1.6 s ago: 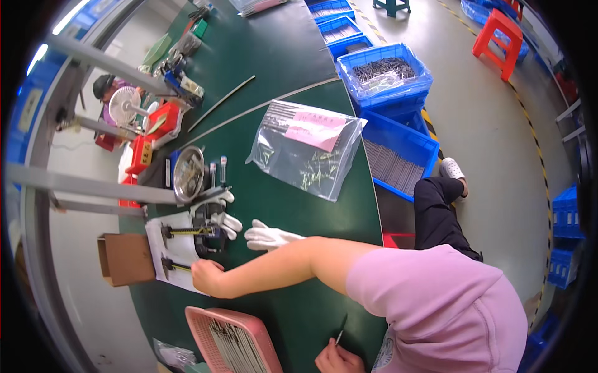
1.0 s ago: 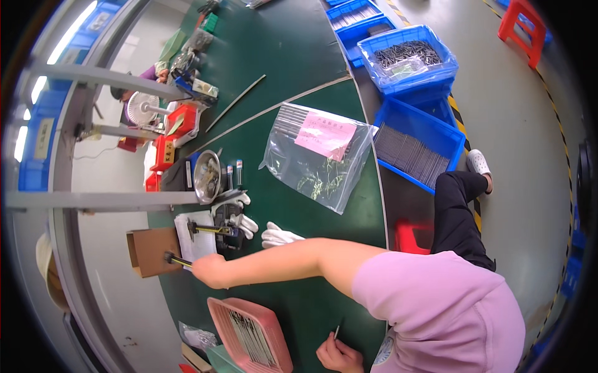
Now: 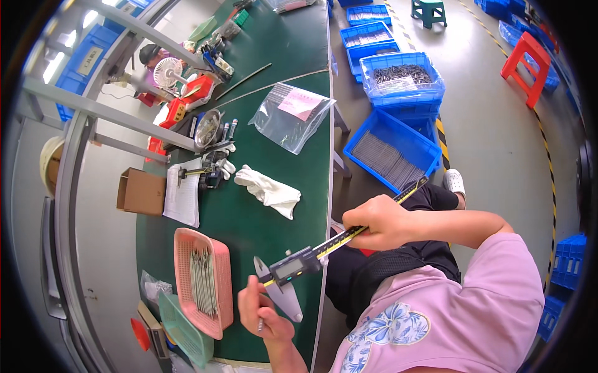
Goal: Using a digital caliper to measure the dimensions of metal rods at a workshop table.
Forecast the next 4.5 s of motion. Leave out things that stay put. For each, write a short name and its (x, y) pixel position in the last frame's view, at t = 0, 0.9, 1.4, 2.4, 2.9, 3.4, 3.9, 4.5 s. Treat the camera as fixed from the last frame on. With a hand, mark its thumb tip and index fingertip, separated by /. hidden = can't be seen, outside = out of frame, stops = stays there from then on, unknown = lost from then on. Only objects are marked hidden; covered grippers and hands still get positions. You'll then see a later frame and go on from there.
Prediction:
digital caliper: (335, 242) (357, 238) (357, 251) (346, 216) (359, 213) (358, 216) stops
thin metal rod: (260, 322) (304, 307) (281, 329) (325, 266) stops
left hand: (261, 309)/(248, 275) (322, 293)/(320, 275) (299, 322)/(297, 317) (343, 270)/(341, 265) (344, 267)/(341, 263) (342, 269)/(339, 264) (341, 269)/(339, 262) (337, 270)/(336, 263)
right hand: (350, 242)/(356, 232) (356, 251)/(334, 222) (379, 253)/(370, 230) (410, 219)/(393, 198) (422, 217)/(403, 197) (422, 220)/(408, 201) (420, 222)/(415, 204) (420, 225)/(415, 209)

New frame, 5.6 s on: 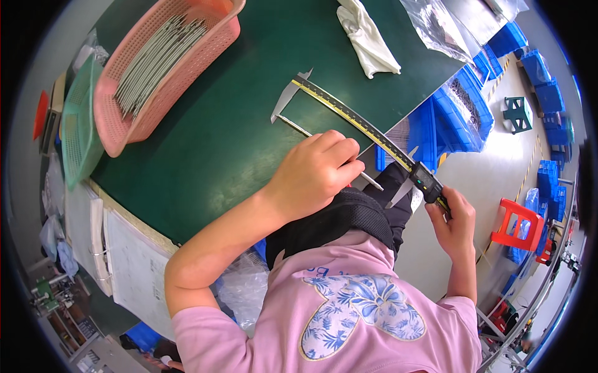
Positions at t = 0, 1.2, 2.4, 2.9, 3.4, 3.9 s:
digital caliper: (383, 144) (376, 150) (375, 150) (379, 151) (402, 121) (407, 106)
thin metal rod: (332, 151) (323, 153) (324, 154) (325, 155) (353, 137) (364, 119)
left hand: (343, 173)/(358, 166) (333, 168)/(349, 161) (333, 171)/(355, 154) (337, 171)/(357, 156) (369, 169)/(370, 157) (373, 150)/(377, 138)
right hand: (428, 206)/(439, 192) (408, 197)/(436, 208) (406, 199)/(430, 187) (411, 201)/(431, 189) (437, 186)/(455, 176) (439, 165)/(455, 161)

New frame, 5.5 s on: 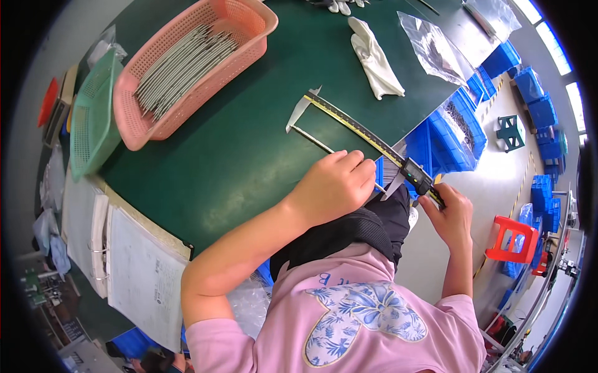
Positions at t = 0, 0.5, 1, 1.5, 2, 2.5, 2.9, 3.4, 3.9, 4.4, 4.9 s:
digital caliper: (385, 149) (380, 150) (380, 150) (381, 157) (377, 157) (376, 162) (377, 163) (375, 162) (447, 144) (481, 177) (483, 160)
thin metal rod: (340, 158) (339, 157) (339, 159) (337, 157) (341, 158) (341, 159) (340, 160) (341, 159) (414, 110) (398, 48) (446, 126)
clear plastic bag with pink label: (432, 48) (432, 48) (432, 48) (432, 48) (432, 48) (432, 48) (432, 48) (432, 48) (432, 48) (435, 49) (444, 57)
left hand: (356, 187)/(364, 175) (356, 185)/(363, 174) (357, 185)/(362, 176) (348, 186)/(355, 175) (345, 178)/(358, 173) (336, 178)/(360, 163) (335, 177)/(358, 164) (343, 180)/(355, 172) (395, 134)/(410, 128) (419, 73)/(417, 61) (432, 156)/(428, 142)
right hand: (421, 199)/(434, 191) (419, 201)/(426, 189) (418, 204)/(427, 191) (413, 201)/(424, 192) (410, 202)/(424, 199) (403, 201)/(421, 201) (401, 207)/(420, 198) (402, 202)/(418, 196) (450, 198)/(461, 191) (467, 228)/(468, 227) (472, 210)/(468, 209)

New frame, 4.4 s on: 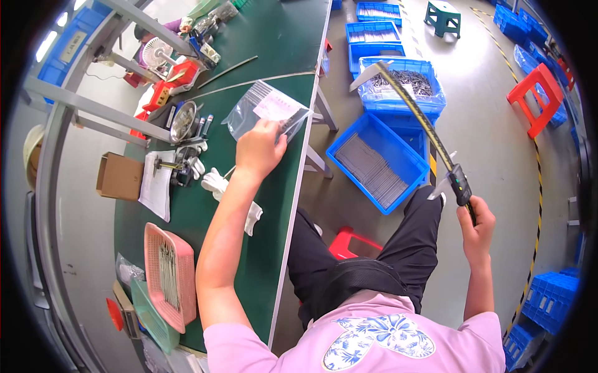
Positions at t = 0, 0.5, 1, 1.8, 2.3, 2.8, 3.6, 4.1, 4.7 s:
digital caliper: (435, 140) (416, 128) (424, 131) (426, 135) (420, 142) (417, 149) (356, 205) (332, 219) (330, 223)
thin metal rod: (245, 157) (308, 201) (314, 177) (283, 166) hidden hidden (255, 144) stops
clear plastic bag with pink label: (267, 112) (266, 124) (266, 124) (266, 124) (265, 118) (265, 112) (260, 159) stops
left hand: (287, 137)/(277, 129) (342, 211)/(319, 214) (339, 195)/(327, 187) (310, 175)/(293, 166) (265, 150)/(274, 142) (280, 127)/(280, 124) (323, 269)/(326, 262) (328, 270)/(331, 262) unknown
right hand: (459, 208)/(463, 203) (444, 196)/(442, 195) (451, 202)/(449, 200) (452, 207)/(450, 205) (446, 212)/(445, 210) (442, 220)/(441, 218) (413, 245)/(420, 233) (394, 244)/(392, 225) unknown

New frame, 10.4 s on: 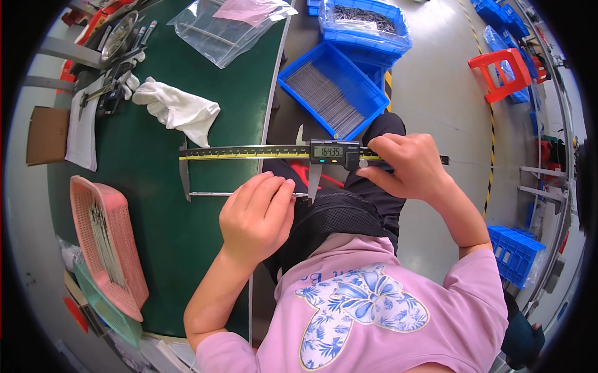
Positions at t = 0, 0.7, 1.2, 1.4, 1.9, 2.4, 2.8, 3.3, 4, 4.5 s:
digital caliper: (304, 152) (302, 154) (403, 49) (427, 57) (409, 71) (408, 78) (401, 81) (388, 81) (362, 84) (320, 122)
thin metal rod: (249, 195) (248, 195) (293, 135) (280, 74) hidden hidden hidden (215, 27) stops
thin metal rod: hidden hidden hidden hidden hidden hidden hidden (229, 71) (175, 87) (255, 165)
clear plastic bag with pink label: (229, 26) (229, 26) (229, 26) (229, 26) (229, 26) (231, 8) (228, 11) (228, 19) stops
white work gloves: (179, 109) (179, 109) (179, 109) (179, 109) (179, 109) (179, 109) (179, 109) (155, 77) (127, 91) (127, 91)
left hand: (286, 196)/(289, 182) (283, 196)/(287, 184) (320, 175)/(327, 167) (292, 104)/(306, 89) (235, 53)/(232, 41) (228, 34)/(228, 17) (234, 21)/(232, 21) (235, 77)/(245, 66) (207, 106)/(207, 96) (297, 185)/(298, 176)
right hand: (363, 174)/(376, 153) (359, 172)/(376, 154) (430, 126)/(436, 113) (447, 135)/(452, 128) (438, 140)/(443, 135) (433, 145)/(439, 140) (427, 148)/(433, 142) (418, 149)/(425, 144) (412, 148)/(418, 143) (390, 164)/(399, 148)

